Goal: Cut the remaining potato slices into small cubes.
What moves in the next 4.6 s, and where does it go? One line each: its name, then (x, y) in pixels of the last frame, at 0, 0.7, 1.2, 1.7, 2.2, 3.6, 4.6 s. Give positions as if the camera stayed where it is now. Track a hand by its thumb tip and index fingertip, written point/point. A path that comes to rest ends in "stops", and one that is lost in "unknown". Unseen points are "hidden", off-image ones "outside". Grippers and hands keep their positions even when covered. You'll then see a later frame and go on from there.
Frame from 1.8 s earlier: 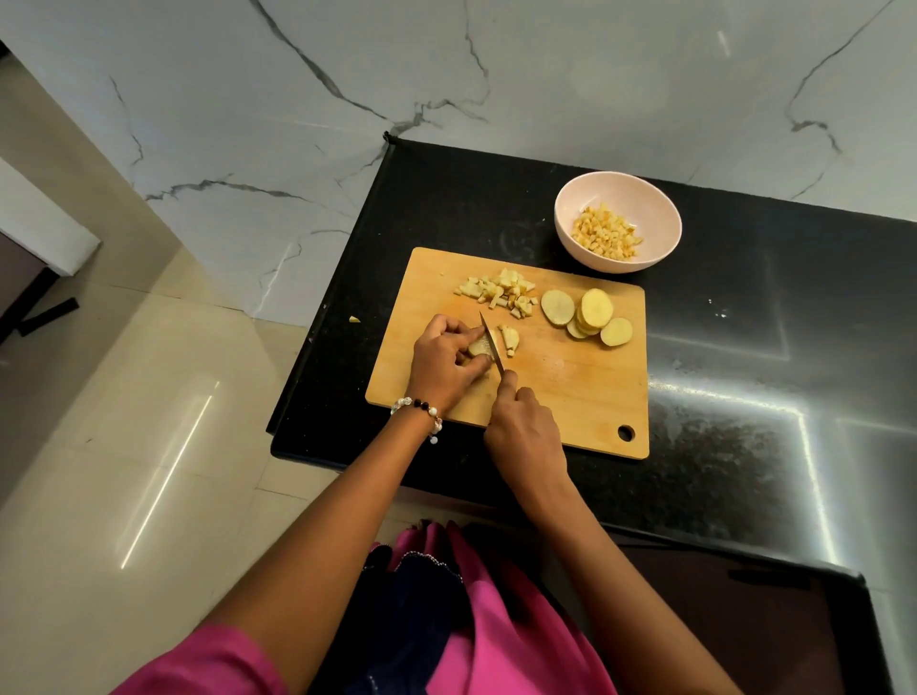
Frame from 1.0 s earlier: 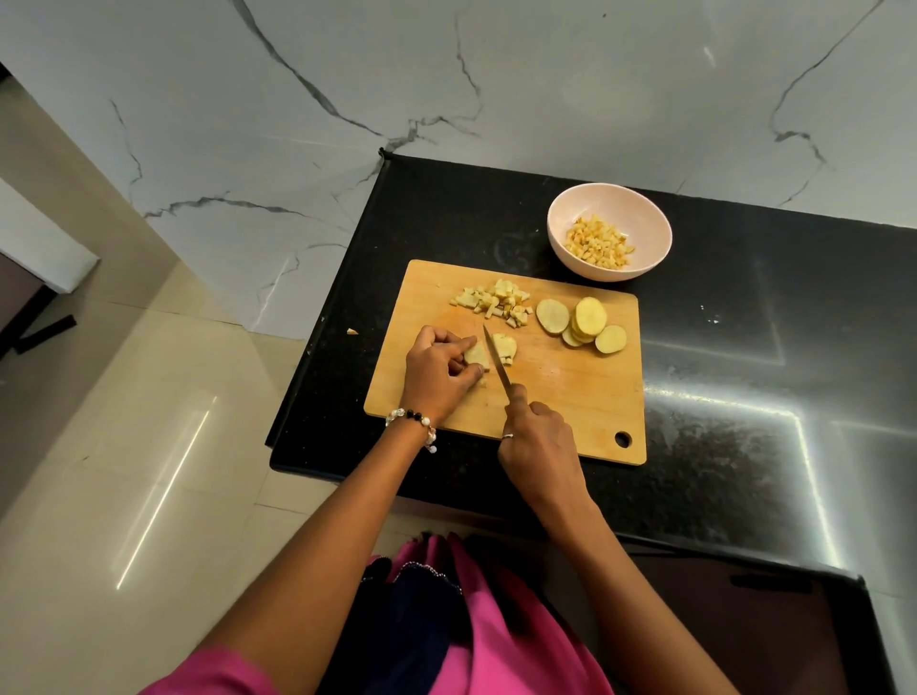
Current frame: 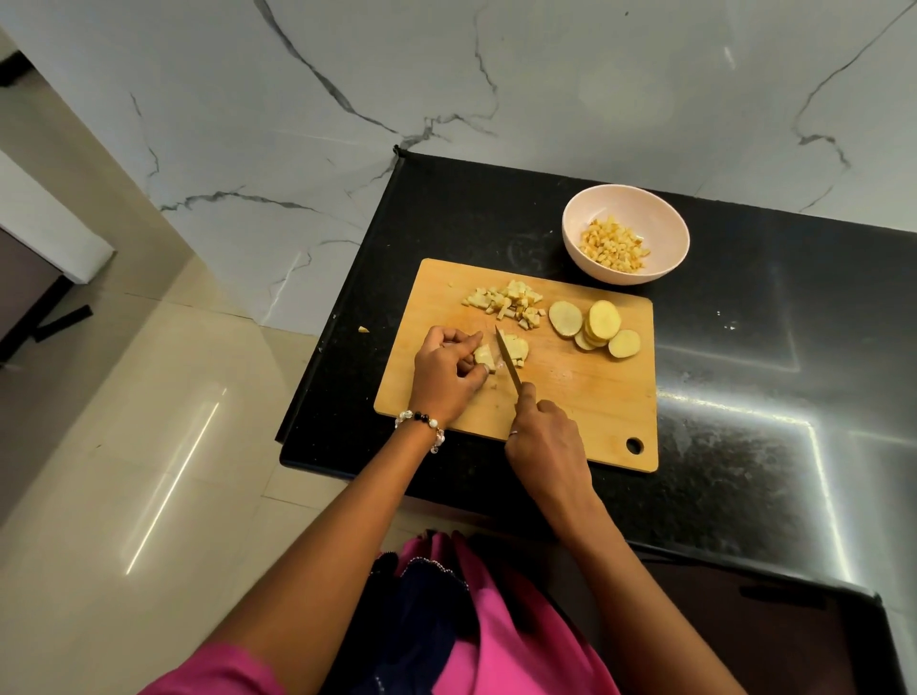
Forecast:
small knife with yellow handle: (513, 371) (493, 367) (506, 372) (493, 376) (498, 388) (536, 358) (616, 336)
left hand: (485, 364)/(478, 331) (482, 362)/(471, 340) (484, 361)/(472, 338) (477, 359)/(468, 342) (478, 356)/(468, 343) (444, 346)/(455, 334) (573, 327)/(562, 285)
right hand: (526, 415)/(531, 366) (508, 414)/(509, 365) (520, 418)/(525, 369) (505, 419)/(509, 375) (519, 440)/(518, 389) (567, 385)/(548, 359) (627, 355)/(622, 344)

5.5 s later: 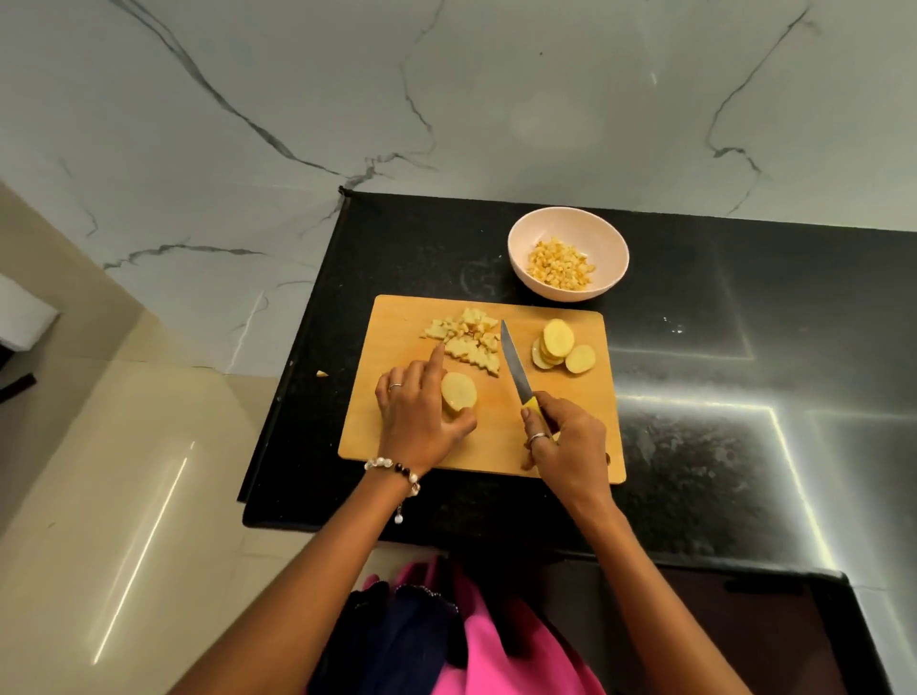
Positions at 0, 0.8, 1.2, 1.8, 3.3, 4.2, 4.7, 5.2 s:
small knife with yellow handle: (523, 385) (476, 417) (477, 425) (477, 425) (472, 423) (462, 403) (477, 444) (455, 406)
left hand: (472, 408)/(440, 345) (464, 414)/(436, 348) (464, 413)/(434, 347) (465, 414)/(439, 350) (465, 409)/(406, 341) (455, 410)/(396, 343) stops
right hand: (525, 408)/(531, 387) (486, 482)/(492, 444) (495, 519)/(494, 462) (498, 469)/(499, 422) (491, 494)/(491, 449) (477, 442)/(476, 397) (493, 492)/(493, 451) (475, 442)/(470, 408)

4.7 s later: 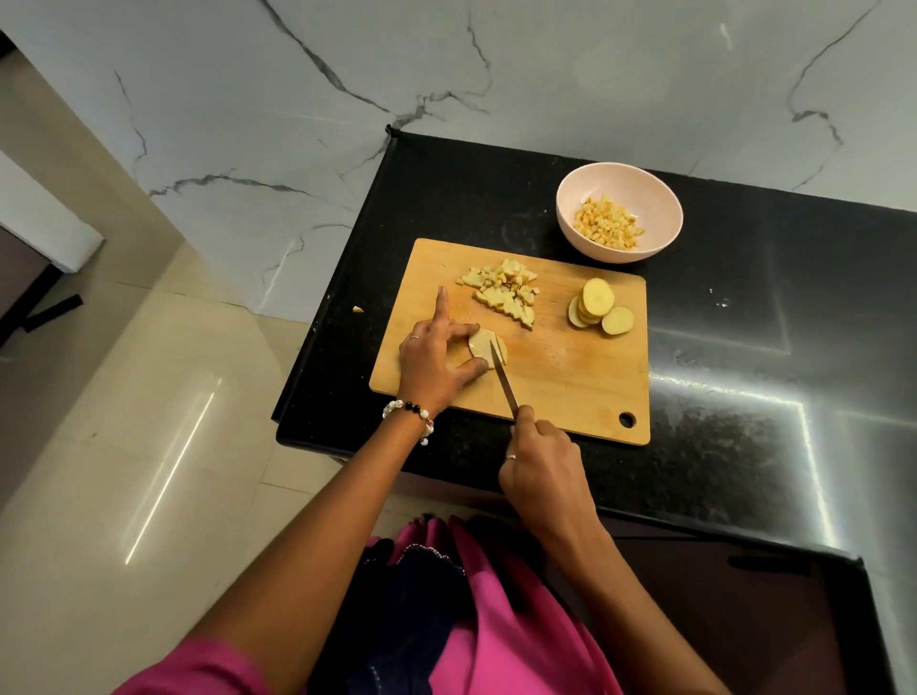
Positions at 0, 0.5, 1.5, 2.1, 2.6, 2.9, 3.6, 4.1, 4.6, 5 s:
small knife with yellow handle: (507, 390) (489, 350) (482, 354) (529, 366) (531, 365) (516, 358) (510, 364) (503, 355) (503, 369) (498, 349)
pale round potato slice: (487, 348) (487, 347) (488, 349) (487, 349) (484, 340) (481, 337) (477, 336) stops
left hand: (487, 358)/(434, 283) (486, 357)/(432, 288) (479, 352)/(426, 293) (467, 343)/(449, 313) (498, 346)/(473, 306) (488, 347)/(484, 295) (492, 344)/(480, 313) (487, 346)/(473, 314) (487, 343)/(473, 314) (477, 346)/(465, 306)
right hand: (519, 436)/(522, 399) (505, 388)/(503, 355) (496, 395)/(495, 359) (537, 392)/(533, 383) (540, 384)/(538, 370) (521, 383)/(525, 355) (525, 405)/(527, 361) (512, 387)/(513, 355) (523, 431)/(523, 389) (510, 383)/(513, 348)

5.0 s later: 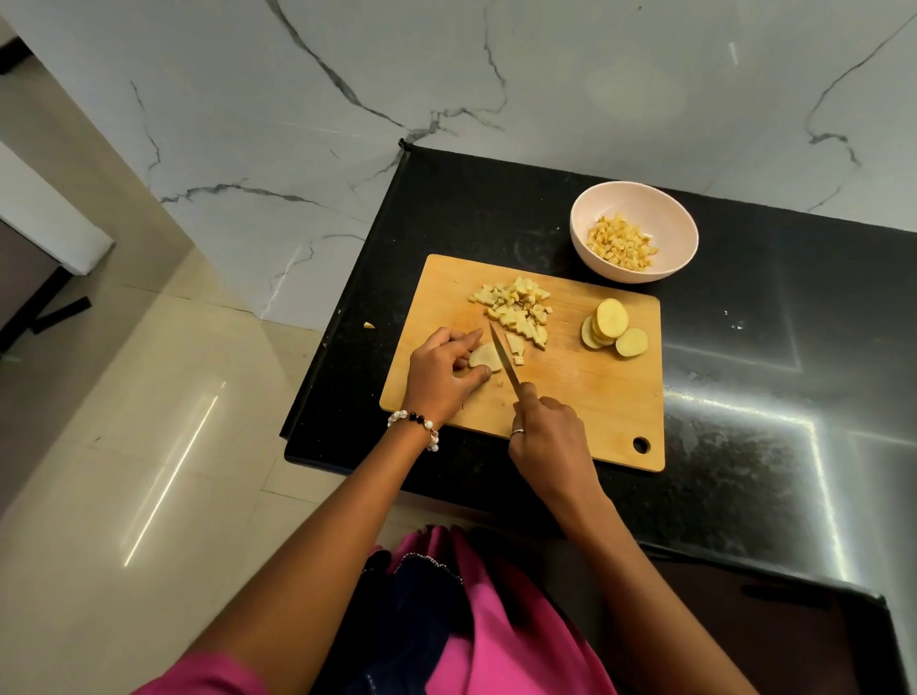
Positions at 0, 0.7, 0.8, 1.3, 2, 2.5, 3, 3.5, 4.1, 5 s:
small knife with yellow handle: (510, 370) (506, 383) (517, 372) (495, 373) (502, 372) (490, 377) (507, 379) (494, 392) (529, 350) (567, 355)
left hand: (488, 366)/(477, 325) (489, 367)/(475, 318) (489, 368)/(472, 314) (477, 363)/(464, 312) (478, 363)/(460, 313) (478, 360)/(458, 318) (479, 360)/(451, 313) (428, 348)/(435, 318) (436, 348)/(446, 321) (446, 349)/(448, 322)
right hand: (523, 406)/(525, 369) (524, 427)/(527, 383) (529, 413)/(535, 369) (510, 415)/(513, 370) (511, 408)/(514, 373) (502, 417)/(505, 378) (520, 421)/(524, 376) (515, 427)/(511, 382) (546, 368)/(535, 340) (588, 367)/(579, 345)

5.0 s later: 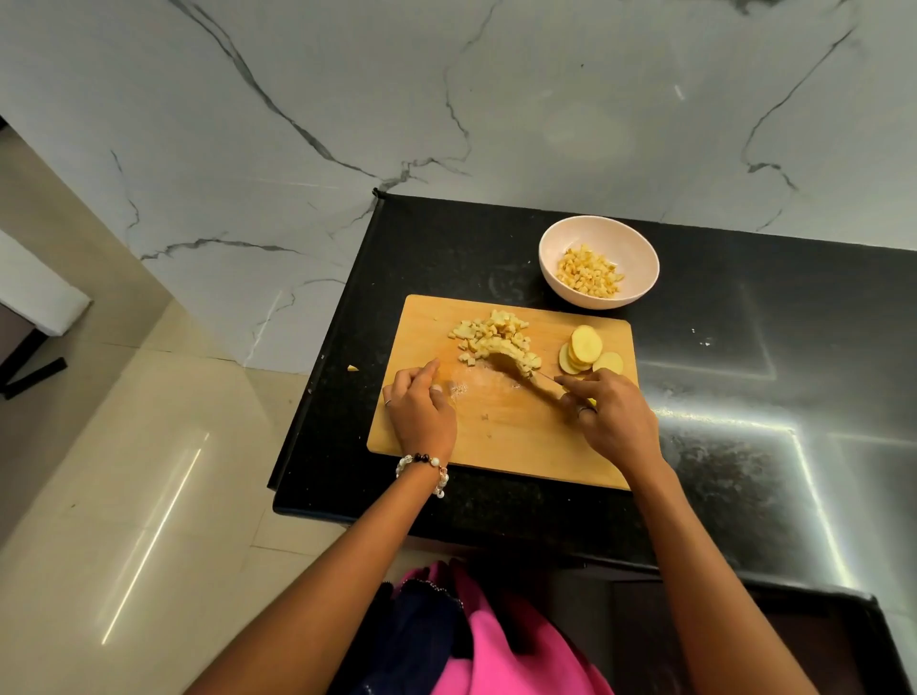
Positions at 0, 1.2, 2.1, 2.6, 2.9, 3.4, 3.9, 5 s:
small knife with yellow handle: (547, 383) (559, 354) (568, 360) (590, 359) (612, 353) (647, 366) (632, 360) (628, 361)
pile of diced potato: (496, 340) (511, 340) (518, 346) (521, 345) (507, 344) (493, 341) stops
left hand: (430, 386)/(430, 359) (497, 361)/(562, 332) (508, 329)/(513, 320) (513, 311)/(503, 317) (539, 324)/(542, 317) (603, 352)/(570, 341) (593, 340)/(569, 317) (583, 339)/(571, 334)
right hand: (569, 393)/(558, 372) (587, 371)/(572, 347) (593, 392)/(582, 366) (600, 372)/(598, 354) (623, 369)/(614, 363) (655, 385)/(641, 386) (642, 377)/(633, 373) (641, 376)/(630, 374)

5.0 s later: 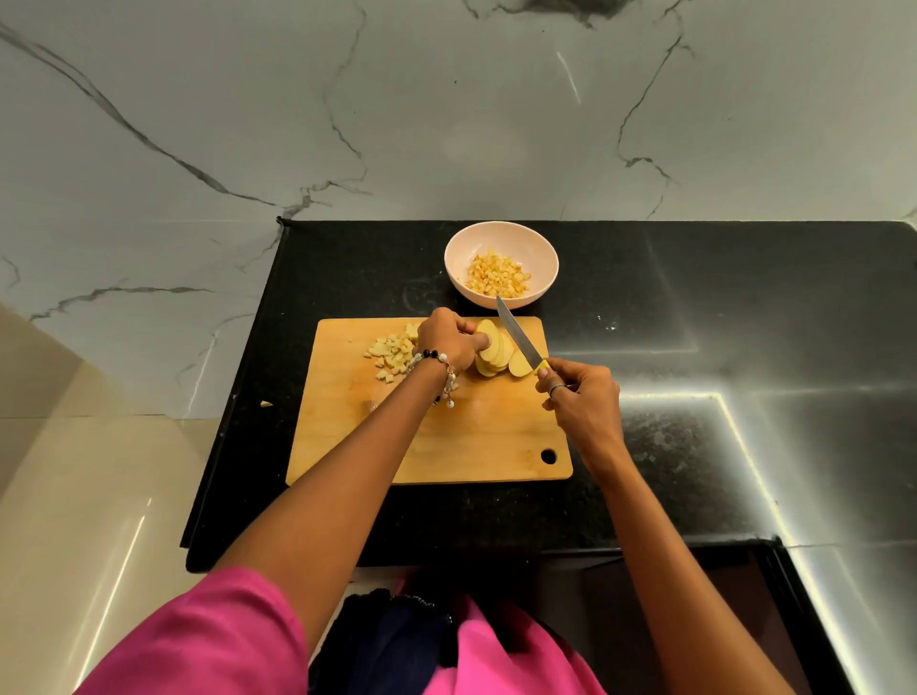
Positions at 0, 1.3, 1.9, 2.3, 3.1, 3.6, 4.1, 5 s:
small knife with yellow handle: (532, 355) (443, 446) (448, 457) (436, 437) (429, 434) (433, 444) (421, 422) (419, 434)
yellow oval potato slice: (487, 340) (426, 423) stops
left hand: (491, 340)/(480, 336) (427, 435)/(428, 387) (432, 433)/(418, 370) (430, 432)/(416, 371) (428, 436)/(409, 372) (429, 435)/(405, 370) (420, 431)/(400, 371) (418, 429)/(387, 370)
right hand: (545, 367)/(536, 367) (443, 487)/(461, 451) (447, 524)/(460, 472) (444, 487)/(455, 433) (440, 486)/(449, 431) (438, 498)/(449, 439) (430, 475)/(441, 415) (428, 492)/(438, 429)

